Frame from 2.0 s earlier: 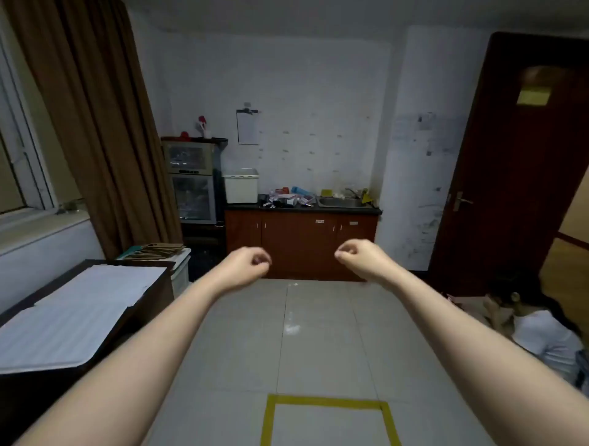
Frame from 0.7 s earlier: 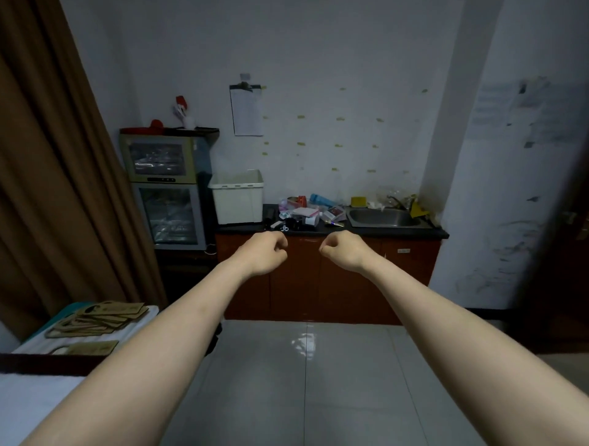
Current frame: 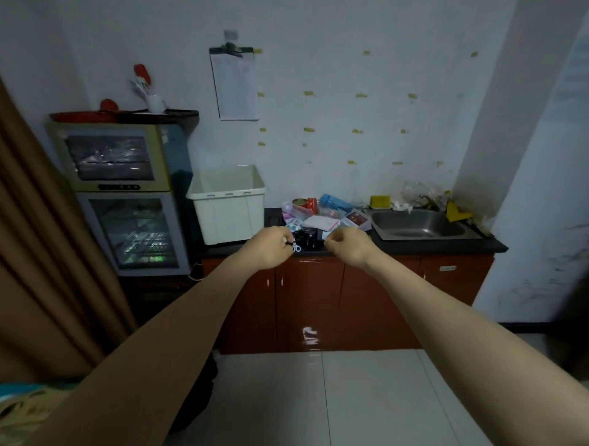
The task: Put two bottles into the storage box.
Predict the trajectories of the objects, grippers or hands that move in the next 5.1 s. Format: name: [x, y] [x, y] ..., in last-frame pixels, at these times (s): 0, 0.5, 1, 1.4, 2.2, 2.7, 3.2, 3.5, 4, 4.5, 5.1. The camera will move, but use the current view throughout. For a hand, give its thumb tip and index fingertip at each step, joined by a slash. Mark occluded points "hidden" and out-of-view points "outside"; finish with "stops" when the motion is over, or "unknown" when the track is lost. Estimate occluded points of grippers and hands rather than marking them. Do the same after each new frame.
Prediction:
clear bottle with white cap: hidden [288, 207] [288, 207] [288, 207] [288, 207] [292, 212] [295, 189] [309, 183] [310, 180] [299, 159] [239, 156]
blue bottle: [336, 203] [336, 203] [336, 203] [336, 203] [336, 203] [336, 203] [339, 200] [335, 203] [332, 199] [314, 164] [251, 159]
left hand: [289, 246]/[291, 241] [295, 208]/[296, 211] [313, 186]/[312, 186] [307, 187]/[310, 190] [302, 203]/[298, 209] [304, 210]/[287, 221] [304, 192]/[288, 192] [316, 186]/[302, 185] [317, 181]/[301, 183] [303, 162]/[293, 160] [240, 154]/[228, 154]
right hand: [328, 239]/[328, 251] [325, 203]/[325, 210] [329, 182]/[329, 189] [325, 184]/[325, 189] [321, 191]/[321, 195] [321, 194]/[320, 196] [328, 195]/[332, 191] [330, 200]/[336, 196] [328, 198]/[331, 195] [314, 159]/[314, 160] [248, 154]/[245, 160]

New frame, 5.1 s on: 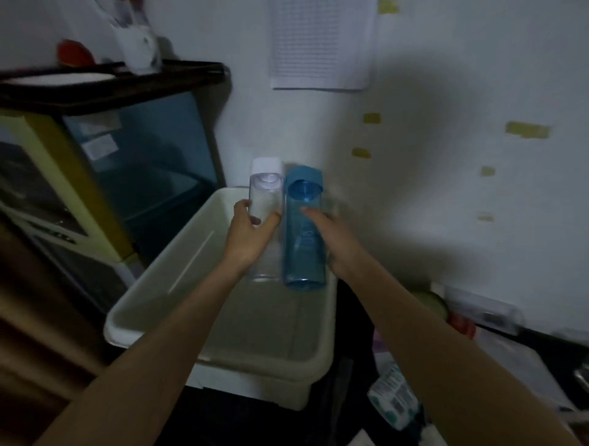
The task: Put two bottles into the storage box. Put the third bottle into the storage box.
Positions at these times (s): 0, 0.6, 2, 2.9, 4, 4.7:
clear bottle with white cap: [266, 219] [240, 271] [288, 278] stops
blue bottle: [304, 227] [264, 277] [304, 285] stops
left hand: [277, 207]/[252, 197] [246, 261]/[246, 265] [291, 273]/[286, 272] [329, 215]/[333, 209] [465, 291]/[458, 292] [445, 287]/[438, 290]
right hand: [300, 208]/[296, 216] [259, 262]/[269, 272] [307, 280]/[319, 279] [363, 201]/[361, 196] [540, 341]/[541, 336] [519, 320]/[517, 324]

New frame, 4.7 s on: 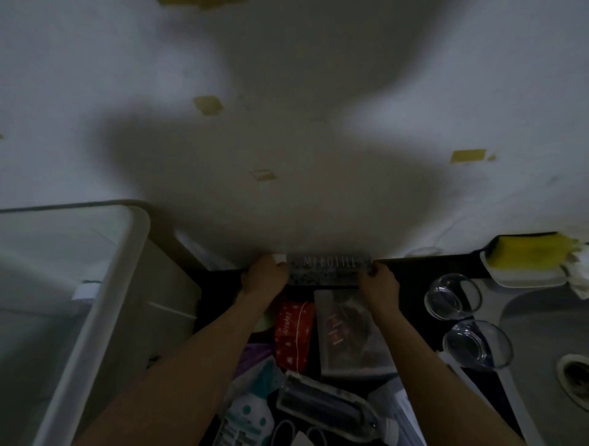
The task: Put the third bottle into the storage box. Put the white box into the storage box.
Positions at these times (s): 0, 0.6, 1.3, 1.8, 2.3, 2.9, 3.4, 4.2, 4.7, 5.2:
clear bottle with white cap: [322, 270] [300, 276] outside outside [29, 343] [121, 339] [128, 336] [132, 342] [132, 342] hidden
left hand: [280, 262]/[278, 264] [249, 246]/[238, 227] outside outside [23, 334]/[39, 304] [98, 377]/[106, 328] [96, 371]/[102, 320] outside/[16, 275] [316, 399]/[329, 368] [312, 407]/[319, 380]
right hand: [363, 270]/[365, 270] [361, 275]/[361, 289] [81, 338]/[163, 295] outside [11, 356]/[48, 342] [108, 343]/[152, 330] [119, 339]/[158, 322] outside [387, 392]/[383, 369] [398, 434]/[393, 412]

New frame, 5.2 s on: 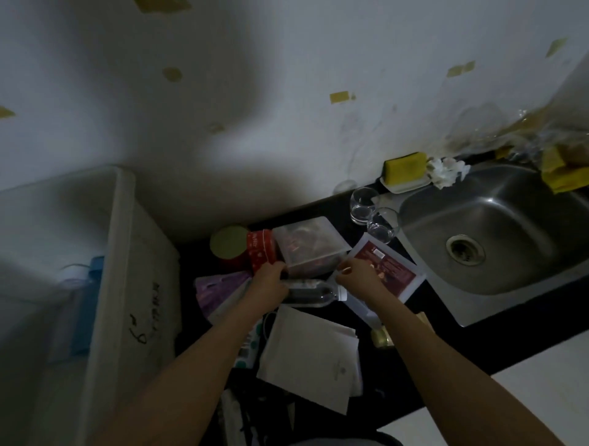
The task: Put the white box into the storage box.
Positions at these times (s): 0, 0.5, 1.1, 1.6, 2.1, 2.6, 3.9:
flat white box: [309, 358] [309, 358] [309, 358] [307, 358] [309, 356] [311, 290] [297, 255]
left hand: [284, 285]/[286, 271] [267, 278]/[265, 268] [246, 308]/[244, 303] [295, 334]/[282, 320] [296, 330]/[286, 316] [297, 284]/[285, 272] [279, 255]/[270, 245]
right hand: [340, 277]/[336, 271] [314, 268]/[311, 267] [284, 289]/[285, 287] [308, 313]/[310, 311] [314, 329]/[320, 325] [328, 277]/[325, 262] [322, 233]/[322, 209]

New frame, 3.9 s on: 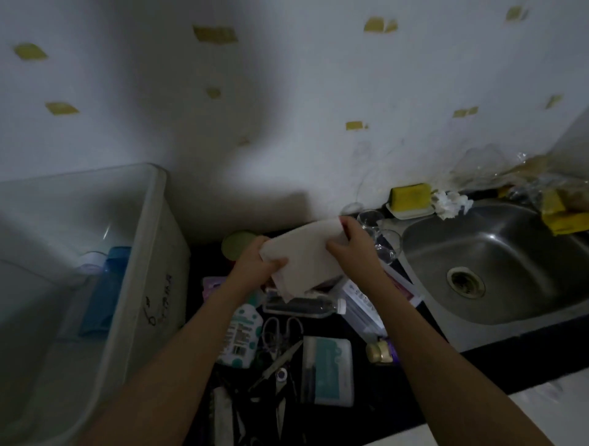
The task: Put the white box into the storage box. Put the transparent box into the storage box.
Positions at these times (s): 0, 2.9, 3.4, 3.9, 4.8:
flat white box: [304, 257] hidden [55, 380] stops

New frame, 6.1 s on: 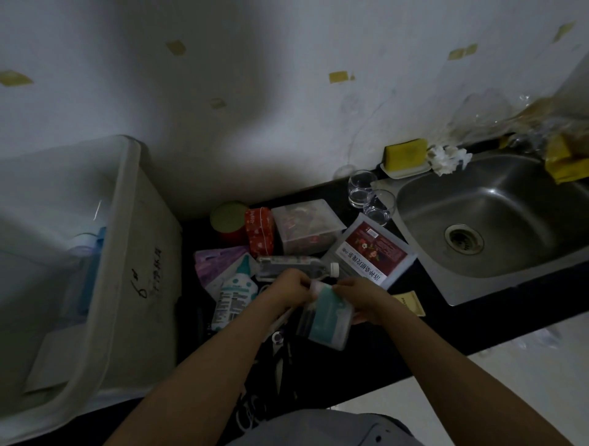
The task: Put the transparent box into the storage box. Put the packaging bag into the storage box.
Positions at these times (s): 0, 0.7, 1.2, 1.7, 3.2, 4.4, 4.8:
transparent box with teal label: [326, 315] [326, 250] [106, 176] outside [101, 342] [72, 328] hidden
left hand: [315, 297]/[313, 296] [316, 258]/[310, 214] [139, 194]/[121, 145] [5, 322]/[12, 280] [66, 350]/[94, 318] [54, 223]/[63, 206] [223, 206]/[232, 191]
right hand: [335, 287]/[332, 292] [346, 225]/[345, 235] [179, 137]/[150, 159] outside/[28, 269] [107, 342]/[141, 279] [81, 189]/[90, 176] [276, 202]/[280, 194]

